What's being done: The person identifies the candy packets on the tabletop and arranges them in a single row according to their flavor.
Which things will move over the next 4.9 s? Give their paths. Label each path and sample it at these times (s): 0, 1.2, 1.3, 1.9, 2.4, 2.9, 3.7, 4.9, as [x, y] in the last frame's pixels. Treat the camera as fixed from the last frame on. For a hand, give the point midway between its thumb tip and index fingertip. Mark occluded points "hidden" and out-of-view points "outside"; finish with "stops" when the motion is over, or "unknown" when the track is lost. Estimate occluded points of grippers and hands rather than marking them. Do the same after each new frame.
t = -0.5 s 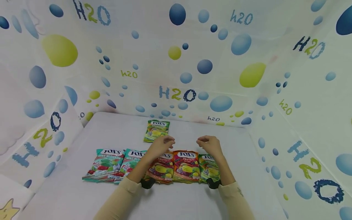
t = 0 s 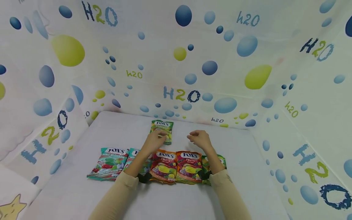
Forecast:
green Fox's candy packet: [162, 131] [162, 131] [162, 131] [162, 132] [162, 132] [162, 132] [165, 130] [177, 130]
left hand: [162, 135] [149, 131] [149, 131] [150, 133] [150, 133] [150, 132] [151, 131] [166, 133]
right hand: [185, 136] [171, 133] [170, 134] [166, 137] [165, 138] [165, 137] [167, 134] [180, 135]

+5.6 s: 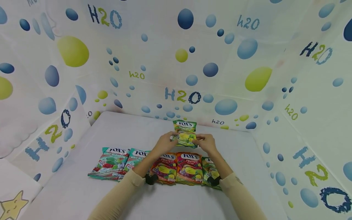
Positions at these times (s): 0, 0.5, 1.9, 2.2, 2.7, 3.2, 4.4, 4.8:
green Fox's candy packet: [185, 134] [191, 137] [212, 151] [216, 154] [223, 159] [228, 164] [240, 173] [240, 173]
left hand: [174, 137] [180, 141] [201, 156] [205, 160] [211, 167] [218, 172] [230, 183] [231, 183]
right hand: [189, 139] [195, 142] [216, 157] [220, 160] [228, 166] [236, 171] [247, 180] [248, 181]

